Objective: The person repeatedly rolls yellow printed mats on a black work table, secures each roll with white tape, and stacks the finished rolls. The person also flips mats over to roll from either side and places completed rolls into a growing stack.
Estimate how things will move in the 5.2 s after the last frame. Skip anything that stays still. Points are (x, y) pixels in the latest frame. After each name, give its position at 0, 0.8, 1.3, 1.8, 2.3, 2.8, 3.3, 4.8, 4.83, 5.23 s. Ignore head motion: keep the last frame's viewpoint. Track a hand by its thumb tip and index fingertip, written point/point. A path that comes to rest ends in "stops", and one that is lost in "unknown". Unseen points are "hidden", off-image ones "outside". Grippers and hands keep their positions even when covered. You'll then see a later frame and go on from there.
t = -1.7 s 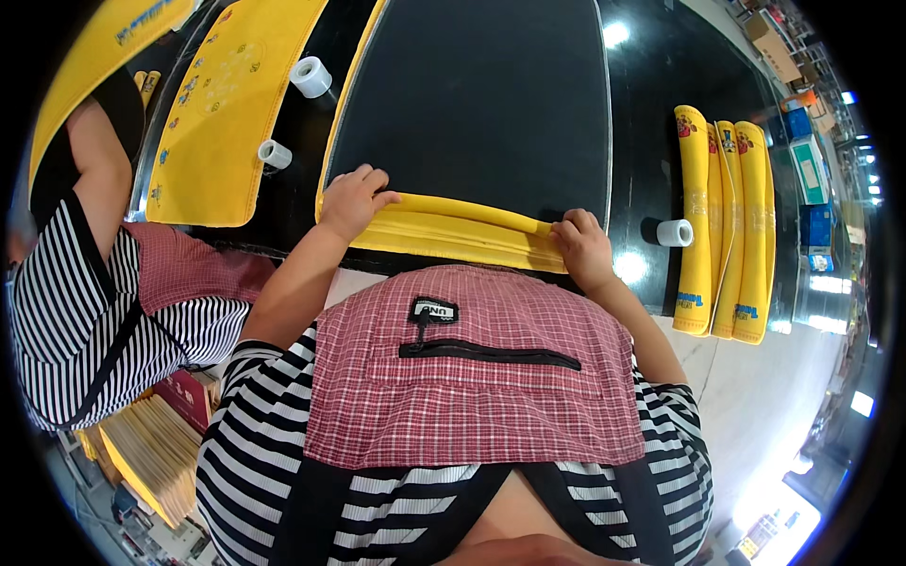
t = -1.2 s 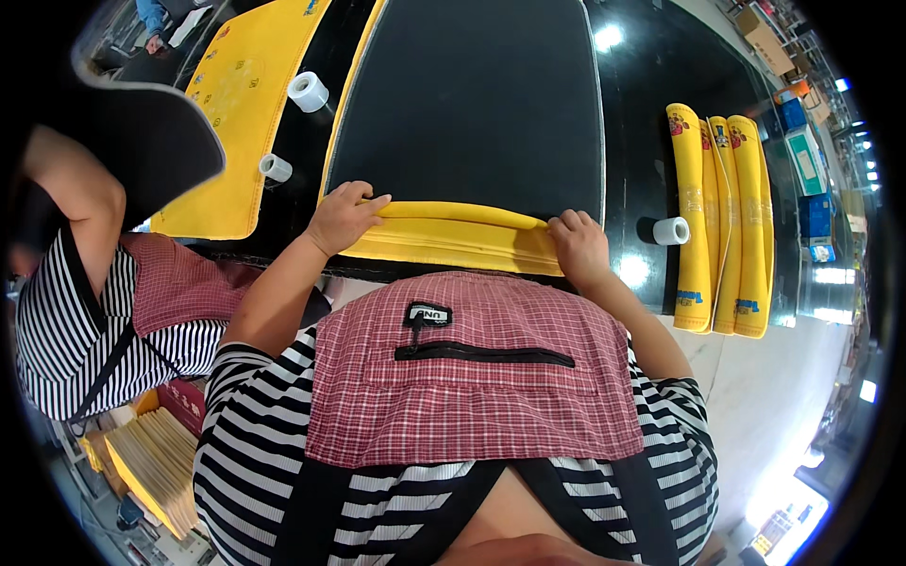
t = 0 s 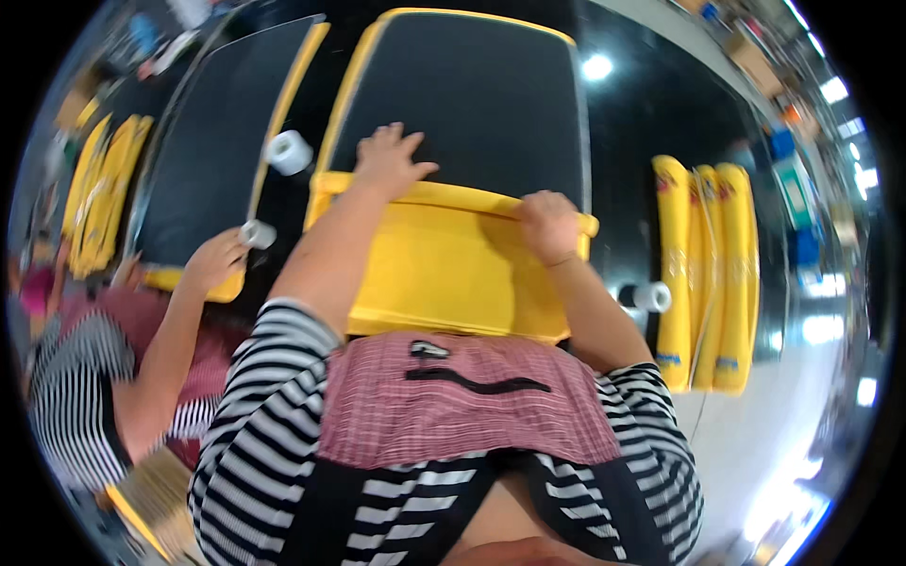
yellow printed mat with black backing: (459, 130) (446, 195) (438, 212) (453, 147) (460, 235) (450, 241) (442, 253) (457, 279) (457, 279) (448, 288)
left hand: (431, 164)/(416, 132) (420, 287)/(413, 267) (456, 292)/(461, 247) (464, 208)/(461, 175) (425, 306)/(422, 274) (331, 286)/(316, 271) (355, 301)/(340, 279) (449, 313)/(447, 272) (447, 313)/(445, 271) (333, 282)/(321, 269)
right hand: (529, 208)/(532, 199) (519, 290)/(523, 272) (534, 266)/(530, 240) (496, 208)/(502, 165) (485, 317)/(489, 287) (570, 318)/(590, 299) (563, 311)/(587, 287) (487, 315)/(497, 282) (487, 314)/(497, 283) (577, 321)/(602, 294)

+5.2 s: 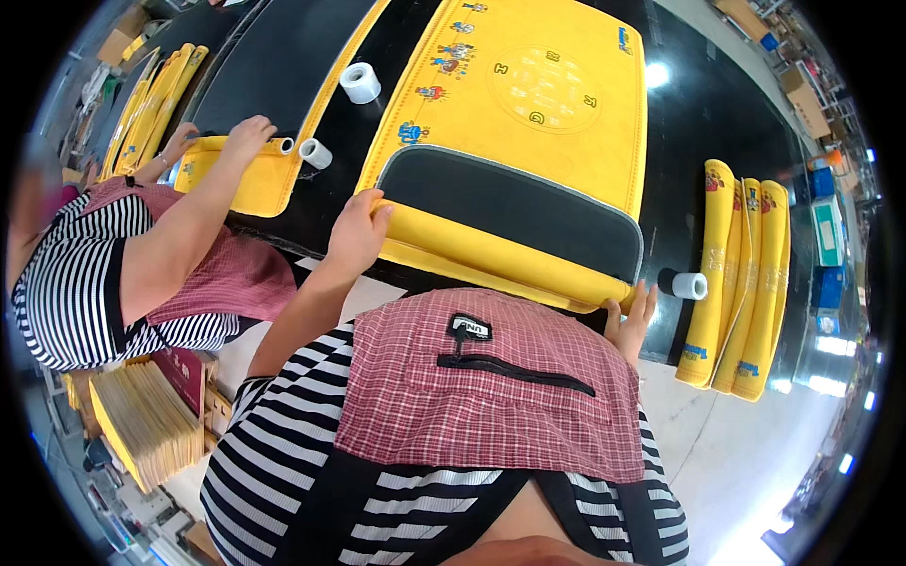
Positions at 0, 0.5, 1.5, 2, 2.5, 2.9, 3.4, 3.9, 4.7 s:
yellow printed mat with black backing: (503, 238) (504, 240) (527, 219) (522, 220) (517, 236) (516, 231) (517, 224) (524, 188) (531, 147)
small white tape roll: (689, 286) (689, 286) (693, 275) (544, 223) (530, 287) (519, 276) (520, 265) (520, 248) (552, 163)
left hand: (388, 208)/(377, 194) (384, 218)/(372, 197) (514, 246)/(538, 206) (526, 243)/(534, 195) (531, 206)/(526, 201) (503, 213)/(506, 205) (492, 235)/(513, 202) (500, 205)/(523, 161) (512, 163)/(520, 130)
right hand: (615, 301)/(643, 281) (605, 297)/(636, 281) (695, 275)/(694, 268) (539, 222)/(540, 210) (522, 264)/(573, 197) (526, 260)/(552, 194) (528, 251)/(543, 183) (518, 237)/(533, 185) (543, 162)/(541, 139)

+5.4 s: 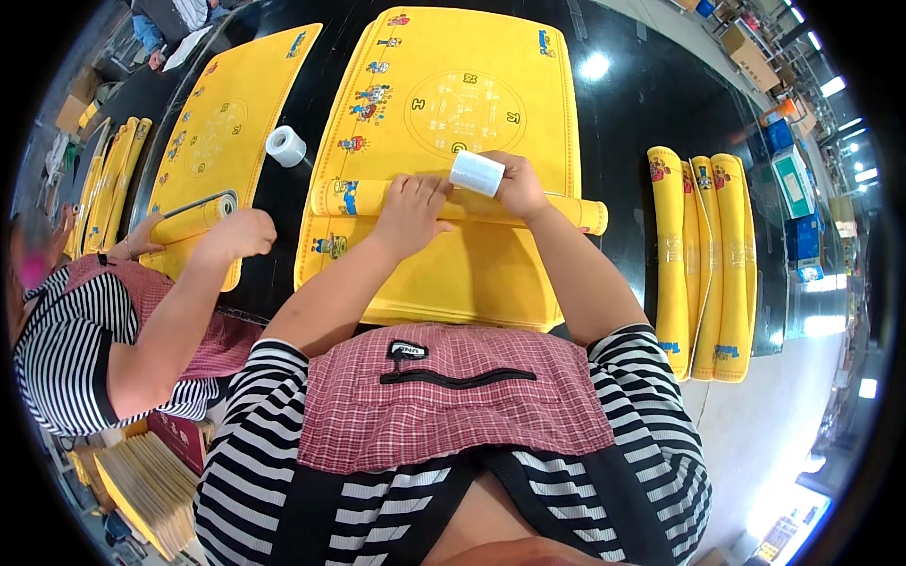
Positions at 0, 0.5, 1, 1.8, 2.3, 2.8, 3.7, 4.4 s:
yellow printed mat with black backing: (457, 202) (459, 252) (462, 177) (531, 170) (698, 246) (694, 234) (696, 261) (696, 261)
small white tape roll: (477, 174) (474, 317) (477, 140) (531, 211) (680, 278) (677, 269) (642, 276) (642, 276)
yellow printed mat with black backing: (446, 141) (446, 141) (446, 141) (446, 141) (446, 141) (456, 162) (441, 126) outside
left hand: (449, 224)/(445, 182) (436, 270)/(437, 235) (452, 211)/(452, 168) (507, 210)/(493, 168) (383, 272)/(384, 244) (313, 269)/(302, 249) (446, 261)/(456, 211) (389, 21)/(382, 19)
right hand: (476, 178)/(468, 165) (470, 307)/(460, 274) (469, 141)/(465, 127) (531, 207)/(520, 195) (685, 285)/(689, 259) (685, 260)/(687, 259) (442, 221)/(459, 197) unknown

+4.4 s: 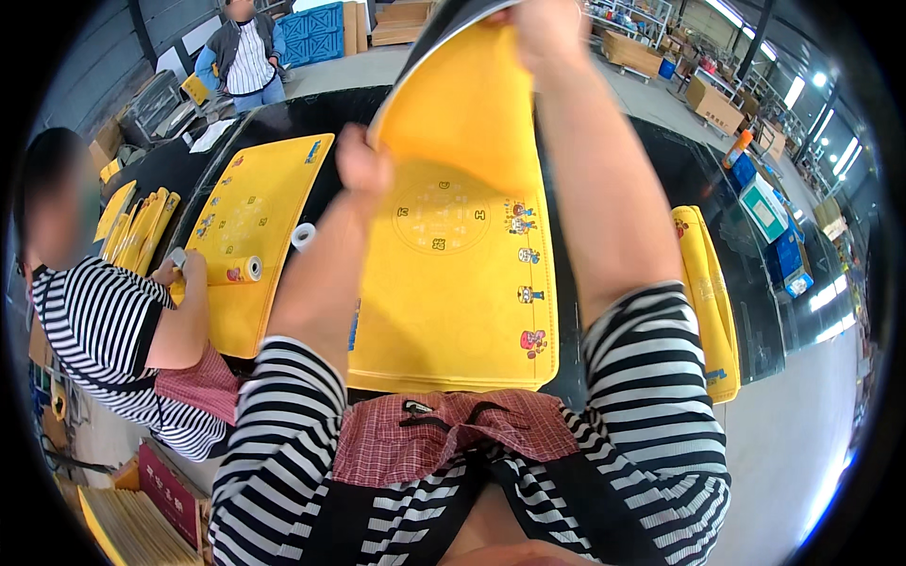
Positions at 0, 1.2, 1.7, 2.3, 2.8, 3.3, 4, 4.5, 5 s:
yellow printed mat with black backing: (453, 85) (444, 248) (440, 244) (441, 247) (440, 271) (437, 285) stops
left hand: (381, 138)/(375, 136) (369, 313)/(362, 314) (428, 332)/(428, 304) (429, 328)/(427, 302) (414, 358)/(421, 336) (410, 377)/(418, 365) (411, 364)/(417, 363) (407, 361)/(402, 360) (380, 361)/(392, 355)
right hand: outside (572, 338)/(560, 330) (498, 332)/(496, 306) (491, 326)/(490, 295) (481, 357)/(476, 328) (473, 382)/(461, 366) (473, 369)/(468, 366) (475, 365)/(482, 361) (511, 375)/(491, 359)

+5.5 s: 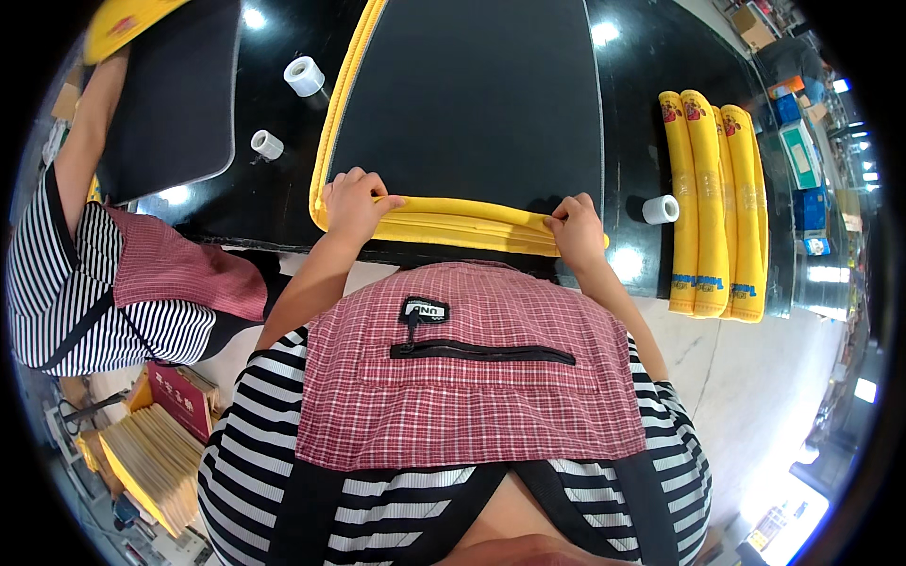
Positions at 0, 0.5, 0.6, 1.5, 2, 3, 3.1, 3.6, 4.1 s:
yellow printed mat with black backing: (470, 120) (473, 113) (474, 115) (477, 106) (483, 87) (473, 54) (476, 46) (484, 36) (487, 108)
left hand: (401, 197)/(380, 196) (397, 195)/(371, 190) (395, 194)/(372, 187) (380, 184)/(386, 175) (424, 159)/(411, 115) (459, 117)/(450, 77) (466, 84)/(451, 54) (453, 74)/(435, 70) (437, 176)/(418, 163)
right hand: (551, 220)/(558, 219) (551, 221)/(563, 219) (550, 225)/(560, 219) (563, 215)/(558, 201) (534, 166)/(558, 131) (545, 124)/(554, 95) (546, 94)/(554, 73) (531, 94)/(542, 91) (534, 197)/(543, 190)

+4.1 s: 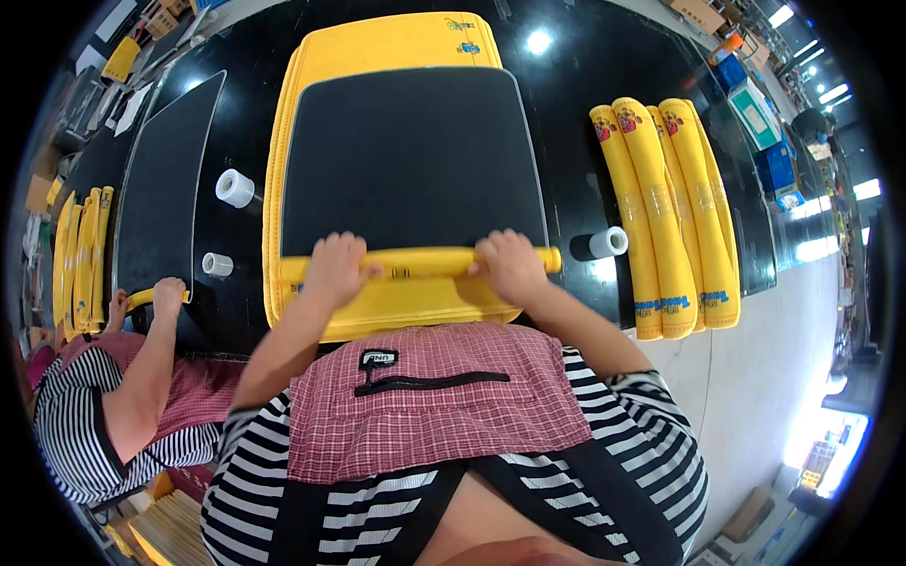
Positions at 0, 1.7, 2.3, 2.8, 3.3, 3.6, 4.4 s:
yellow printed mat with black backing: (411, 187) (395, 231) (397, 241) (395, 247) (394, 247) (393, 224) (406, 169)
left hand: (377, 266)/(356, 257) (359, 289)/(338, 265) (307, 310)/(276, 295) (304, 314)/(274, 302) (381, 318)/(364, 281) (398, 221)/(382, 185) (391, 202)/(385, 166)
right hand: (474, 265)/(482, 255) (513, 277)/(508, 248) (542, 277)/(556, 253) (543, 280)/(561, 256) (528, 273)/(548, 246) (453, 271)/(446, 235) (434, 194)/(434, 163)

